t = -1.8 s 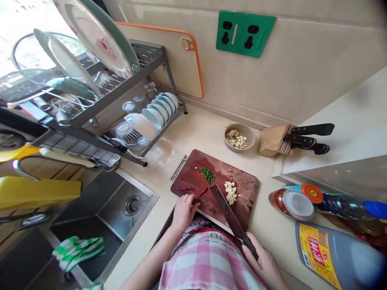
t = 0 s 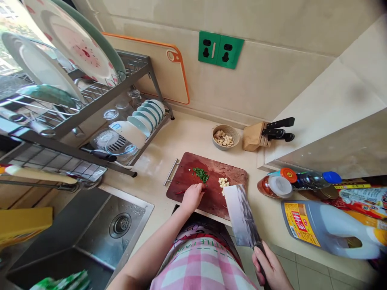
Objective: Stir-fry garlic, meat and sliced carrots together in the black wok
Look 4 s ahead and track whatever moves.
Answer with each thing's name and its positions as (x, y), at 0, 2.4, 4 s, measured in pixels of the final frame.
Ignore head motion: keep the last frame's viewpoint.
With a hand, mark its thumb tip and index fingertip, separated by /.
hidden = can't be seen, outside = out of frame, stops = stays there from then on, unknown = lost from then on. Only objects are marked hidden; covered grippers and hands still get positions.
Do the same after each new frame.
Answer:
steel cleaver with black handle: (242, 217) hidden outside

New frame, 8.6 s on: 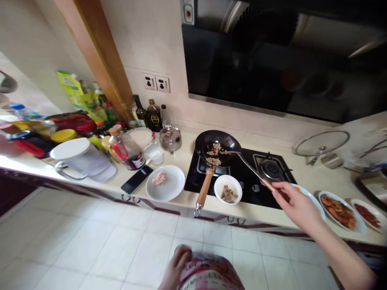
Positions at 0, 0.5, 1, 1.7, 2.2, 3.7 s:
metal spatula with wooden handle: (254, 171) (229, 153) (245, 163) (256, 162) (258, 164) (243, 180)
small white bowl: (228, 190) (228, 190) (228, 190) (232, 198) (227, 196) (208, 165)
brown meat pieces: (228, 193) (228, 193) (228, 193) (231, 202) (226, 202) (207, 170)
right hand: (269, 188)/(266, 182) (237, 160)/(235, 158) (264, 180)/(258, 176) (277, 178)/(270, 173) (273, 175)/(267, 171) (278, 188)/(266, 188)

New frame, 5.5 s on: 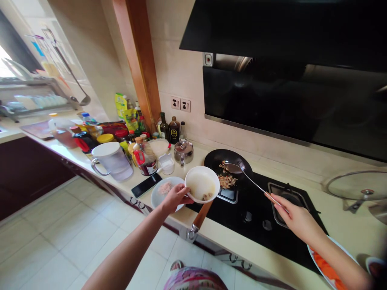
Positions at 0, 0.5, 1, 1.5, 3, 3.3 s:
metal spatula with wooden handle: (257, 186) (251, 190) (242, 194) (235, 196) (238, 211) (245, 207)
small white bowl: (202, 184) (203, 182) (205, 185) (203, 182) (215, 179) (217, 181)
left hand: (193, 187)/(190, 191) (195, 186)/(193, 187) (196, 188)/(193, 189) (195, 186)/(191, 188) (212, 184)/(208, 187) (211, 185)/(207, 187)

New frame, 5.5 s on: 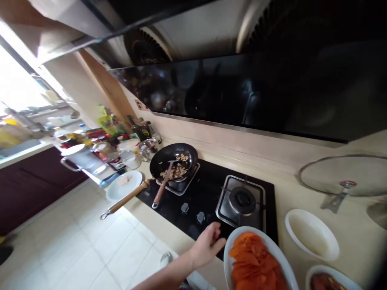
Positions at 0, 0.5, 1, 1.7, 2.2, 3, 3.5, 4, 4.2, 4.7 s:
metal spatula with wooden handle: (164, 184) (164, 184) (164, 184) (168, 173) (178, 174) (174, 174) (171, 184) (174, 178) stops
pale blue carrot plate: hidden (136, 234) (129, 200) (121, 162) (142, 151) (129, 146) (125, 172) (206, 274) (233, 275) (266, 280)
pile of sliced carrots: hidden (152, 229) (146, 198) (140, 165) (179, 167) stops
left hand: (229, 240)/(228, 228) (111, 236)/(124, 219) unknown

